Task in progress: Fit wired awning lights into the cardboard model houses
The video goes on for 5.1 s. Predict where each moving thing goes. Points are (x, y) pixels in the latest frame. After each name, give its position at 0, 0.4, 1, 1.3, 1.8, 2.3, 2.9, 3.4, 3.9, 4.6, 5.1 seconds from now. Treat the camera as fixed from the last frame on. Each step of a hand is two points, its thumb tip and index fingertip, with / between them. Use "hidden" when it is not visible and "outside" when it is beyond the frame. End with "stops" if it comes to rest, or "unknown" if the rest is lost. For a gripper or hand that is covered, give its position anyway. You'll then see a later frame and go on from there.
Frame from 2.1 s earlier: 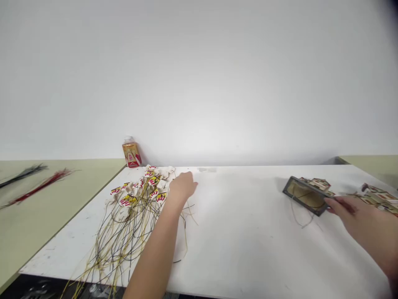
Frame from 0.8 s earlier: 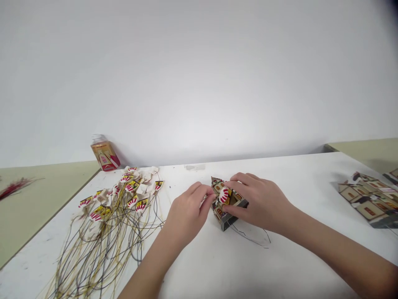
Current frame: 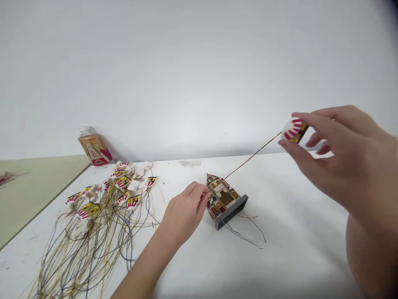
cardboard model house: (225, 202) (225, 202) (225, 202) (227, 196) (226, 197) (225, 199) (225, 201) (224, 202) (220, 194) (225, 197) (222, 198)
red-striped wired awning light: (295, 130) (327, 115) (325, 141) (287, 163) (278, 169) (290, 161) (260, 173) (259, 177) (254, 181) (245, 183) (245, 183)
cardboard model house: (381, 214) (381, 214) (381, 214) (381, 214) (381, 214) (381, 214) (381, 214) (381, 214) (381, 214) (381, 214) (376, 237)
left hand: (205, 194)/(205, 197) (210, 186)/(208, 188) (220, 199)/(226, 199) (224, 205)/(227, 205) (228, 216)/(223, 184) (229, 219)/(230, 195) (229, 216)/(226, 199) (235, 246)/(240, 245) (218, 223)/(227, 213) (242, 241)/(252, 240) (222, 210)/(228, 201)
right hand: (287, 142)/(295, 119) (310, 133)/(322, 111) (314, 154)/(320, 135) (283, 170)/(289, 156) (278, 172)/(278, 158) (294, 169)/(291, 153) (266, 180)/(261, 168) (259, 183)/(253, 179) (254, 188)/(250, 183) (297, 197)/(303, 176) (365, 231)/outside

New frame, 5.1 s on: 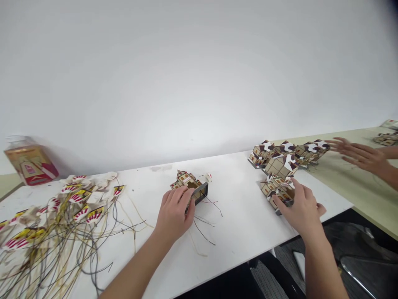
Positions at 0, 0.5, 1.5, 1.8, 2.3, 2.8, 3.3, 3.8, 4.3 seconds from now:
red-striped wired awning light: (208, 177) (208, 177) (210, 173) (196, 183) (191, 184) (190, 184) (191, 185) (187, 184) (185, 185)
left hand: (191, 199)/(195, 190) (186, 200)/(188, 196) (187, 196)/(187, 183) (189, 197)/(189, 182) (183, 195)/(188, 184) (183, 197)/(190, 191) (190, 203)/(190, 184) (190, 197)/(185, 178) (192, 170)/(175, 174)
right hand: (277, 193)/(291, 178) (217, 182)/(208, 173) (207, 178)/(202, 171) (194, 187)/(198, 177) (202, 187)/(197, 184) (197, 195)/(196, 191) (193, 201)/(192, 182) (194, 203)/(192, 186) (194, 196)/(189, 193)

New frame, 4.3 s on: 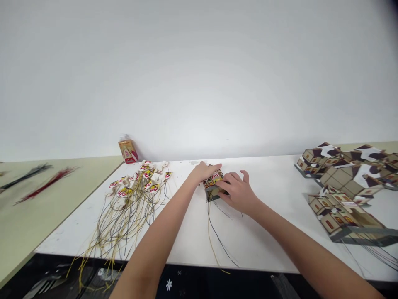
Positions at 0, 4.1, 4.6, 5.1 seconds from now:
cardboard model house: (213, 183) hidden hidden (50, 213)
red-striped wired awning light: (215, 179) hidden hidden (55, 214)

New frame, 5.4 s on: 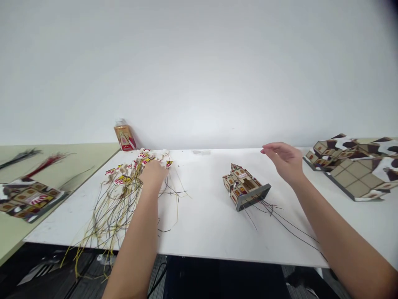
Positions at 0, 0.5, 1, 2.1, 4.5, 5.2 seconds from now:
red-striped wired awning light: hidden (183, 146) (261, 155) (324, 137) (315, 136) (294, 140)
left hand: (167, 171)/(159, 167) (180, 155)/(178, 157) (251, 154)/(248, 158) (243, 170)/(235, 175) (253, 181)/(249, 186) (256, 176)/(252, 181)
right hand: (265, 149)/(264, 148) (248, 163)/(245, 162) (250, 167)/(270, 150) (306, 141)/(328, 134) unknown

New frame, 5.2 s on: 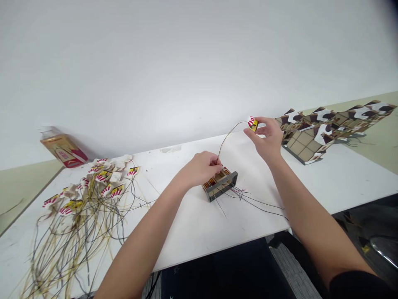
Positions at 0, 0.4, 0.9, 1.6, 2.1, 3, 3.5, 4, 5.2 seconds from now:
cardboard model house: (219, 182) (219, 182) (215, 182) (211, 179) (206, 175) (205, 174) (205, 174) (203, 173) (210, 176)
red-striped wired awning light: (252, 124) (250, 126) (240, 146) (215, 169) (210, 166) (211, 167) (210, 166) (211, 167) (214, 172)
left hand: (223, 168)/(221, 173) (223, 178)/(223, 173) (220, 165)/(210, 162) (214, 199)/(205, 154) (219, 193)/(198, 156) (219, 194)/(198, 159) (220, 193)/(206, 163) (221, 191)/(210, 165) (221, 191)/(195, 146)
right hand: (246, 130)/(254, 119) (244, 132)/(251, 122) (240, 155)/(237, 144) (217, 175)/(219, 165) (212, 170)/(213, 161) (212, 169)/(214, 165) (211, 169)/(213, 166) (211, 170)/(213, 165) (223, 154)/(223, 158)

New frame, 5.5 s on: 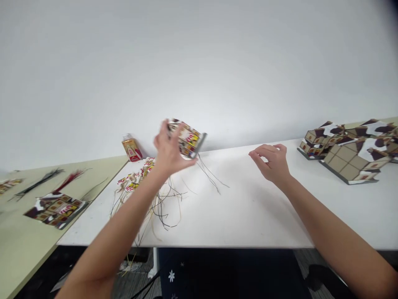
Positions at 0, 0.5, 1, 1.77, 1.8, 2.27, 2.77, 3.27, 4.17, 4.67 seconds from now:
cardboard model house: (185, 139) (81, 184) (73, 193) (73, 194) (73, 194) hidden hidden hidden hidden hidden
red-striped wired awning light: (190, 140) hidden hidden (84, 194) (84, 194) hidden hidden hidden hidden hidden
cardboard model house: (354, 160) (354, 160) (354, 160) (354, 160) (354, 160) (354, 160) (361, 156) (322, 158) (272, 163) (234, 169)
red-striped wired awning light: (171, 168) (171, 168) (171, 168) (172, 168) (171, 168) (160, 154) (160, 140) (205, 158) (208, 160) (213, 164)
left hand: (195, 161)/(182, 126) (99, 192)/(98, 174) (88, 194)/(85, 182) (174, 170)/(169, 166) (174, 170)/(169, 166) (166, 155)/(159, 152) (174, 147)/(160, 139) (204, 164)/(208, 158) (205, 167)/(208, 159) (210, 171)/(211, 162)
right hand: (253, 152)/(253, 160) (249, 154)/(253, 161) (246, 156)/(250, 163) (246, 159)/(249, 166) (246, 159)/(249, 166) (259, 147)/(259, 149) (334, 135)/(386, 122) (307, 137)/(332, 137) (286, 140)/(287, 148) (254, 161)/(252, 157)

